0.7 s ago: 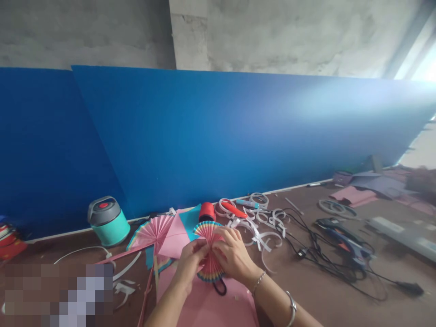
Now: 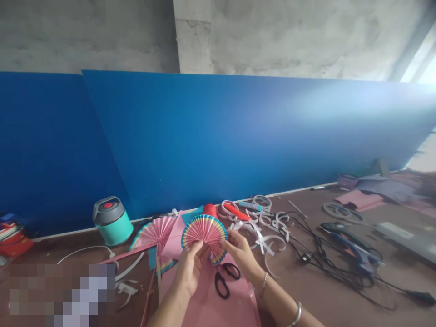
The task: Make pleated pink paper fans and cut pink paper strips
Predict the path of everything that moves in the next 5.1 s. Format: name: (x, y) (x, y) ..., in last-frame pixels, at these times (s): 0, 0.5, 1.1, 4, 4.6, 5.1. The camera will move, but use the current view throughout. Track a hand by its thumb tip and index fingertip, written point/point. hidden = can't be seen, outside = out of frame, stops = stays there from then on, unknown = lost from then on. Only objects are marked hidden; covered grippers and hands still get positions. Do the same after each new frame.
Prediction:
pleated pink paper fan with blue and yellow rim: (204, 238) (204, 238) (211, 253) (209, 267) stops
left hand: (205, 240)/(203, 239) (207, 239)/(208, 241) (215, 247)/(214, 255) unknown
right hand: (221, 238)/(218, 234) (220, 240)/(219, 237) (220, 249)/(215, 251) (221, 249)/(218, 250) (218, 248)/(215, 255) (218, 249)/(214, 253)

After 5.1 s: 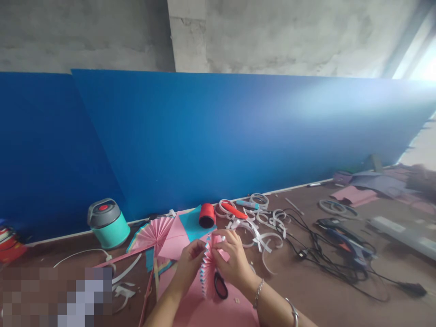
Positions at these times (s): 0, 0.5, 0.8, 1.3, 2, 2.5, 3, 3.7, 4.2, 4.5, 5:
pleated pink paper fan with blue and yellow rim: (208, 267) (210, 266) (212, 265) (212, 266) (209, 264) (196, 260) (205, 261) (206, 259) (210, 256) (209, 257) (206, 254)
right hand: (216, 248)/(211, 253) (217, 250)/(212, 254) (216, 248)/(213, 252) (216, 246)/(214, 250) (221, 244)/(212, 240) (217, 237)/(215, 232) (216, 250)/(212, 251) (215, 249)/(211, 254) (217, 250)/(211, 251) (217, 248)/(212, 250) (219, 245)/(213, 244)

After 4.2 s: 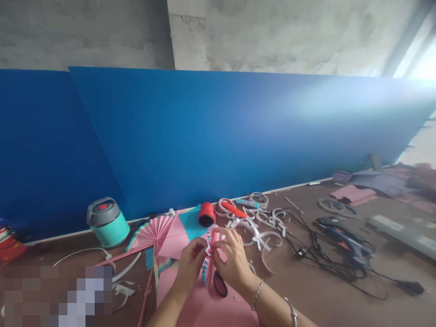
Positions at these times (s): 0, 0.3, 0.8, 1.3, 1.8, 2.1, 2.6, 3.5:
pleated pink paper fan with blue and yellow rim: (209, 255) (209, 256) (206, 253) (208, 255) (197, 243) (207, 225) (209, 223) (209, 227)
left hand: (211, 248)/(207, 250) (207, 246)/(206, 248) (202, 243)/(203, 243) (206, 248)/(202, 248) (191, 237)/(190, 241) (183, 230)/(177, 223) (202, 238)/(202, 236) (210, 242)/(209, 237)
right hand: (217, 248)/(211, 250) (217, 247)/(211, 249) (219, 244)/(213, 243) (218, 246)/(212, 250) (208, 259)/(206, 236) (219, 235)/(219, 238) (223, 230)/(222, 231) (214, 242)/(221, 220)

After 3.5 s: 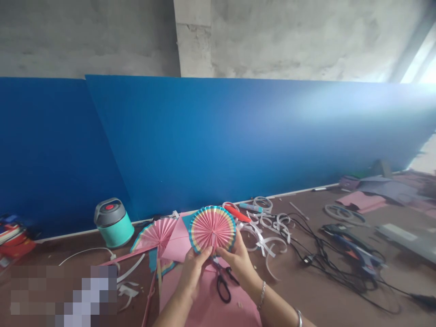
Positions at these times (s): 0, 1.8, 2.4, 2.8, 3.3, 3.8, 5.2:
pleated pink paper fan with blue and yellow rim: (213, 231) (223, 243) (198, 227) (204, 229) (202, 233) (201, 239) hidden
small flat pink paper sheet: (178, 241) (178, 241) (178, 241) (178, 241) (178, 241) (178, 241) (187, 231)
right hand: (217, 246)/(224, 223) (236, 227)/(230, 224) (222, 238)/(216, 236) (220, 239)/(219, 243) (227, 240)/(222, 235) (221, 262)/(212, 248) (221, 258)/(211, 238)

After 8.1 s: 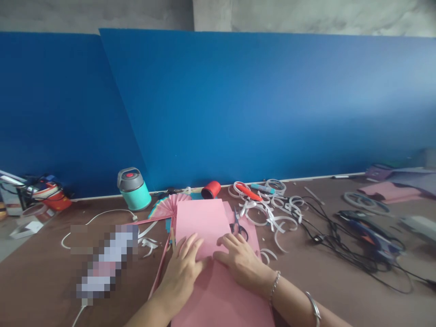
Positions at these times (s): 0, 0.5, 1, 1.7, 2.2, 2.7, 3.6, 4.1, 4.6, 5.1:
small flat pink paper sheet: (202, 230) (203, 229) (208, 227) stops
left hand: (197, 260)/(212, 257) (180, 269)/(197, 268) (187, 268)/(201, 264) (175, 261)/(182, 267) (197, 258)/(197, 266) (187, 260)/(198, 264) (191, 251)/(193, 258) (191, 252)/(193, 257) (191, 253)/(193, 256) (207, 257)/(214, 246)
right hand: (223, 254)/(216, 257) (242, 253)/(226, 259) (224, 267)/(215, 260) (223, 260)/(220, 263) (222, 253)/(225, 264) (222, 253)/(224, 260) (229, 248)/(233, 256) (231, 247)/(236, 257) (231, 248)/(237, 256) (224, 254)/(220, 259)

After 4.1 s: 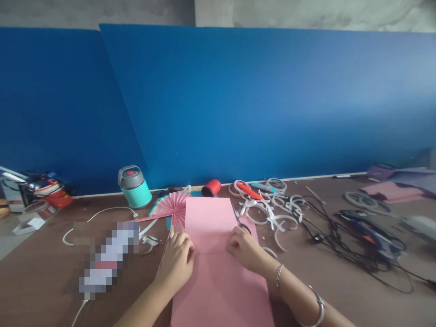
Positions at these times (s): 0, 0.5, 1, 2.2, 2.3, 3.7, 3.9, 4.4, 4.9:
left hand: (191, 249)/(193, 255) (191, 250)/(194, 254) (207, 255)/(214, 244) (195, 257)/(210, 255) (195, 256)/(210, 255) (200, 254)/(205, 256) (197, 251)/(201, 258) stops
right hand: (231, 245)/(236, 255) (231, 246)/(237, 254) (224, 252)/(220, 256) (244, 247)/(251, 233) (248, 246)/(255, 231) (228, 250)/(226, 257) (227, 249)/(225, 255) (227, 247)/(224, 253) (227, 247)/(228, 254)

